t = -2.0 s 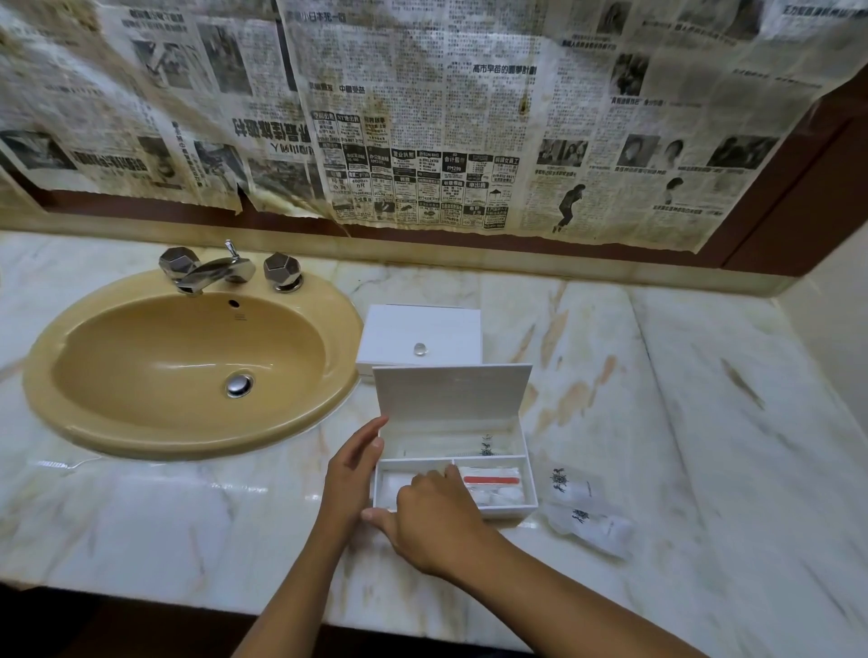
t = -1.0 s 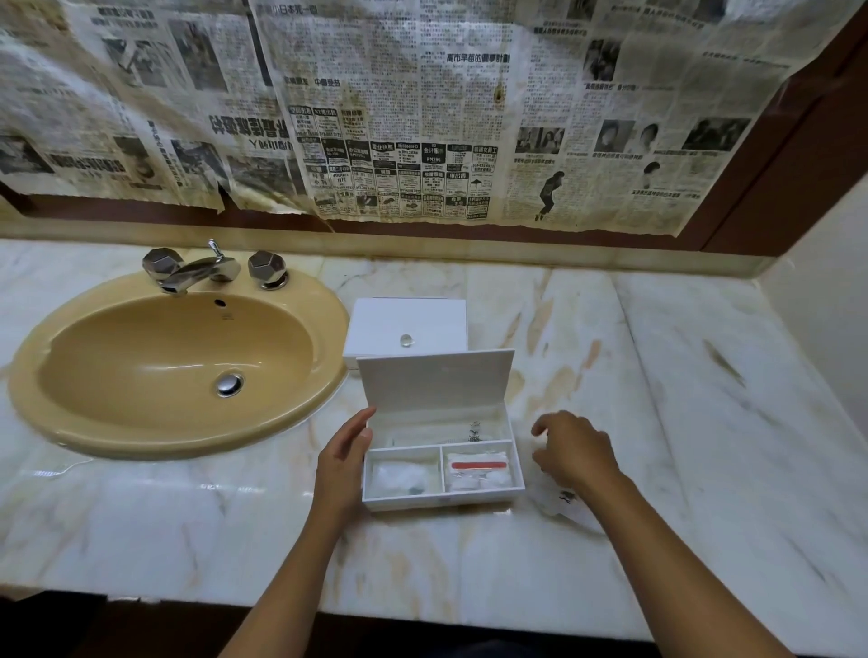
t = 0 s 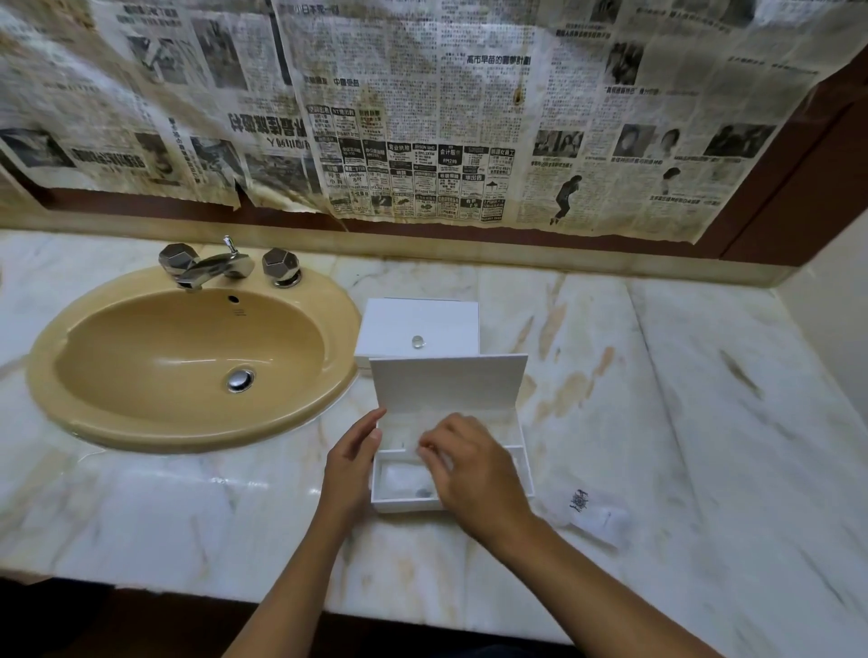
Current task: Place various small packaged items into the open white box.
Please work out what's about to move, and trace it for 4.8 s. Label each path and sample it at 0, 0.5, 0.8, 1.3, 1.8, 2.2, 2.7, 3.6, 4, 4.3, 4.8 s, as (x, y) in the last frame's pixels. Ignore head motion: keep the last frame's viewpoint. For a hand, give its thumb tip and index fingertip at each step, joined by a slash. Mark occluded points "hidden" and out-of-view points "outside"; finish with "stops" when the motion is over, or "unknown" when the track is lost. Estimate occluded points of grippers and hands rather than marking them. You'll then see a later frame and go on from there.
small white sachet with black logo: (438, 460) hidden hidden hidden (414, 480) (414, 480) (414, 480) hidden hidden hidden hidden
translucent white sachet with black logo: (591, 513) (591, 513) (591, 513) (591, 513) (591, 513) (591, 513) hidden hidden hidden hidden (407, 472)
right hand: (423, 447)/(422, 450) (390, 483)/(399, 488) (363, 508)/(391, 478) (362, 512)/(401, 498) (450, 418)/(456, 402) (550, 490)/(553, 456) (558, 470)/(554, 479) (394, 494)/(387, 487) (363, 488)/(402, 491) (360, 497)/(399, 486) (368, 494)/(397, 492)

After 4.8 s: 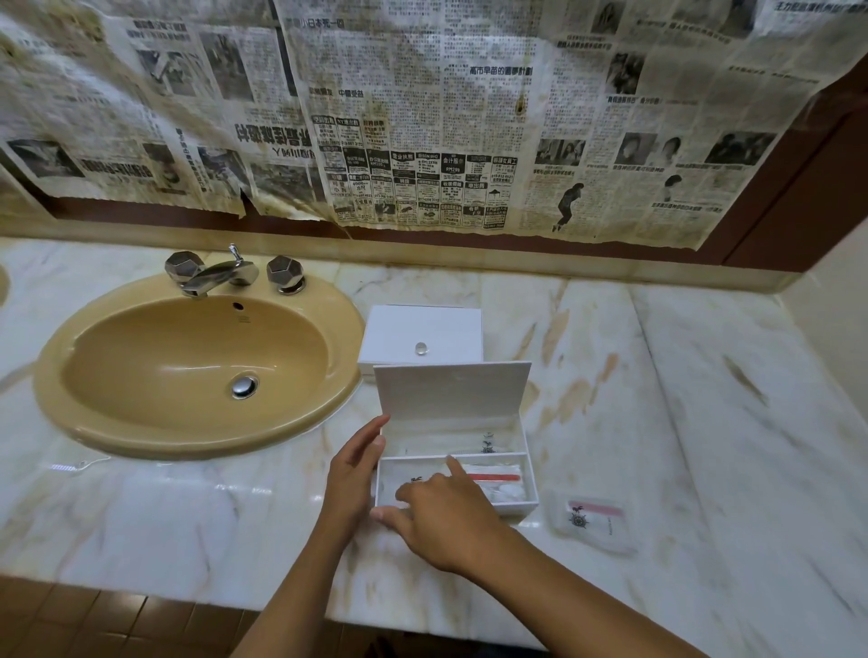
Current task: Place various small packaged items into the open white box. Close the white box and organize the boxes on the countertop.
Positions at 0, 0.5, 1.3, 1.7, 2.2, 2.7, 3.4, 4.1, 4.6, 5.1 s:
clear sachet with pink strip: (593, 520) (593, 520) (486, 470) (434, 445) (416, 463) (402, 479) (398, 483) (425, 483) hidden hidden
left hand: (379, 436)/(388, 416) (381, 436)/(389, 416) (382, 437)/(390, 416) (381, 439)/(389, 417) (382, 439)/(388, 417) (382, 437)/(389, 416) (382, 437)/(387, 415) (365, 433)/(374, 417) (380, 437)/(383, 423) (397, 445)/(388, 421)
right hand: (372, 501)/(401, 499) (558, 442)/(544, 421) (569, 453)/(563, 456) (433, 433)/(435, 441) (406, 476)/(404, 477) (367, 519)/(408, 506) (367, 524)/(409, 503) (429, 404)/(423, 396) (417, 482)/(423, 452) (499, 442)/(535, 412)

